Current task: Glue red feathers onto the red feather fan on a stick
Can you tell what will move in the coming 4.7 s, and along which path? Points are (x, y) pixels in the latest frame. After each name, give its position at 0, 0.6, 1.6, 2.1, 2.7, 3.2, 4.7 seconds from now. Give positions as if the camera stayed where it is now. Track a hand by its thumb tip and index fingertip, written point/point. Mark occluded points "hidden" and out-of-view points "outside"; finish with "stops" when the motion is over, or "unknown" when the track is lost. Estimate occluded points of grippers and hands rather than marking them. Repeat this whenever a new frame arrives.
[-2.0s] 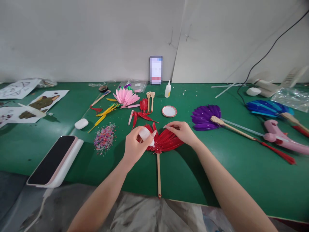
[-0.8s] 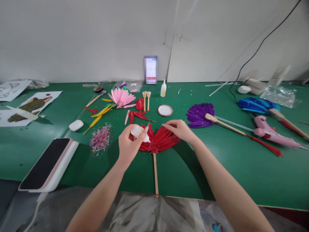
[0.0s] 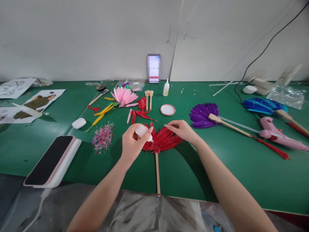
white glue bottle: (143, 133) (144, 133) (146, 134) (145, 135) (145, 139) (148, 136) (149, 137)
left hand: (152, 130)/(147, 132) (152, 131)/(147, 132) (154, 133)/(149, 133) (154, 134)/(149, 135) (153, 137)/(147, 141) (156, 137)/(152, 135) (157, 138)/(153, 137)

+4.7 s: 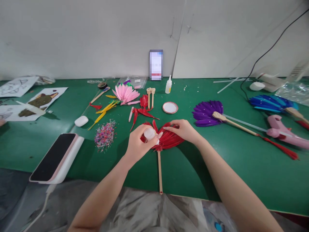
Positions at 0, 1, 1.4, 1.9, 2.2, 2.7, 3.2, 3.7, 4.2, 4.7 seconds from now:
left hand: (159, 136)/(155, 135) (160, 138)/(156, 137) (162, 141)/(158, 139) (161, 139)/(156, 138) (161, 140)/(157, 138) (161, 140)/(157, 138) (162, 140)/(155, 141) (158, 139)/(152, 142) (156, 136)/(151, 139) (157, 136)/(152, 138)
right hand: (164, 127)/(170, 132) (165, 126)/(169, 132) (164, 129)/(168, 132) (164, 128)/(168, 132) (165, 127)/(167, 132) (164, 131)/(167, 132) (164, 132)/(167, 132) (164, 131)/(167, 132) (169, 121)/(168, 126) (165, 127)/(167, 125)

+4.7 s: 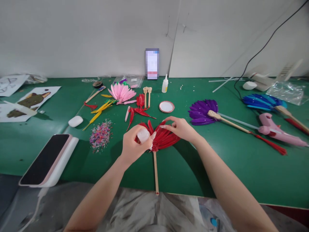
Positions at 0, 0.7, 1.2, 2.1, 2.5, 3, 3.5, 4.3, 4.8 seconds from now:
white glue bottle: (144, 135) (144, 136) (144, 136) (142, 133) (140, 132) (136, 124) (134, 113) (135, 113) (181, 104)
left hand: (153, 135)/(148, 137) (153, 135)/(148, 137) (153, 135)/(148, 137) (149, 130)/(144, 132) (147, 128)/(142, 131) (125, 119)/(128, 117) (130, 120)/(129, 116) (125, 115)/(138, 121) (136, 107)/(134, 107)
right hand: (161, 126)/(164, 124) (167, 123)/(173, 132) (165, 128)/(174, 133) (162, 123)/(162, 124) (166, 118)/(166, 120) (176, 111)/(175, 111) (176, 111)/(175, 110) (149, 124)/(146, 112) (172, 108)/(174, 103)

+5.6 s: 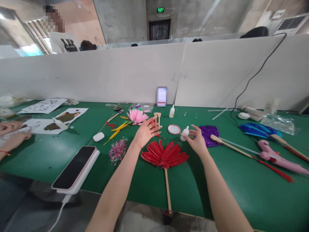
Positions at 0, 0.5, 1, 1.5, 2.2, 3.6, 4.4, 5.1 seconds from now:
bunch of short red feathers: (151, 121) (151, 121) (151, 121) (151, 121) (151, 121) (176, 135) (157, 122) (162, 127)
left hand: (147, 119)/(154, 118) (162, 130)/(167, 139) (154, 126)/(154, 130) (145, 139)/(145, 132) (145, 128)/(145, 124) (174, 149)/(165, 151) (160, 129)/(156, 136) (162, 133)/(163, 143)
right hand: (183, 135)/(192, 126) (169, 139)/(164, 134) (172, 136)/(170, 135) (173, 134)/(170, 135) (175, 133)/(171, 135) (169, 137)/(170, 145) (166, 132)/(166, 124) (164, 133)/(160, 133)

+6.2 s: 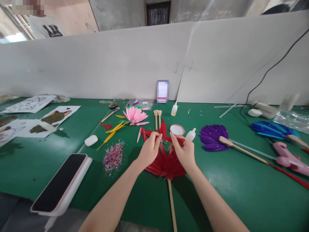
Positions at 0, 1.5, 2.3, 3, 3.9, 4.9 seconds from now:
long red feather: hidden (153, 137) (153, 137) (153, 136) (160, 140) (161, 139)
left hand: (161, 137)/(161, 141) (145, 141)/(144, 133) (142, 141)/(144, 134) (142, 141)/(144, 140) (161, 135)/(160, 132) (159, 133)/(165, 136)
right hand: (172, 136)/(170, 145) (167, 140)/(164, 137) (171, 138)/(167, 136) (172, 137)/(168, 134) (162, 146)/(159, 148) (161, 152)/(160, 154)

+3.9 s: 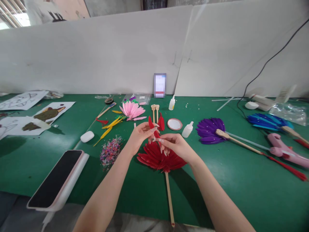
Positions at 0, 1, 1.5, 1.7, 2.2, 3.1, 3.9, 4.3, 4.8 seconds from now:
long red feather: (156, 134) (158, 133) (181, 127) (181, 132) (179, 139) (175, 144) (176, 144) (179, 142) (180, 141)
left hand: (157, 130)/(157, 127) (155, 127)/(162, 130) (164, 136)/(161, 144) (163, 138)/(158, 145) (162, 133)/(161, 133) (159, 134)/(160, 136) (159, 135)/(161, 138) (160, 134)/(162, 138) (163, 137)/(163, 139)
right hand: (159, 141)/(156, 142) (157, 146)/(156, 148) (169, 135)/(166, 140) (174, 132)/(167, 136) (167, 136)/(166, 143) (165, 139)/(164, 144) (165, 139)/(164, 145) (169, 136)/(168, 144) (169, 136)/(170, 145)

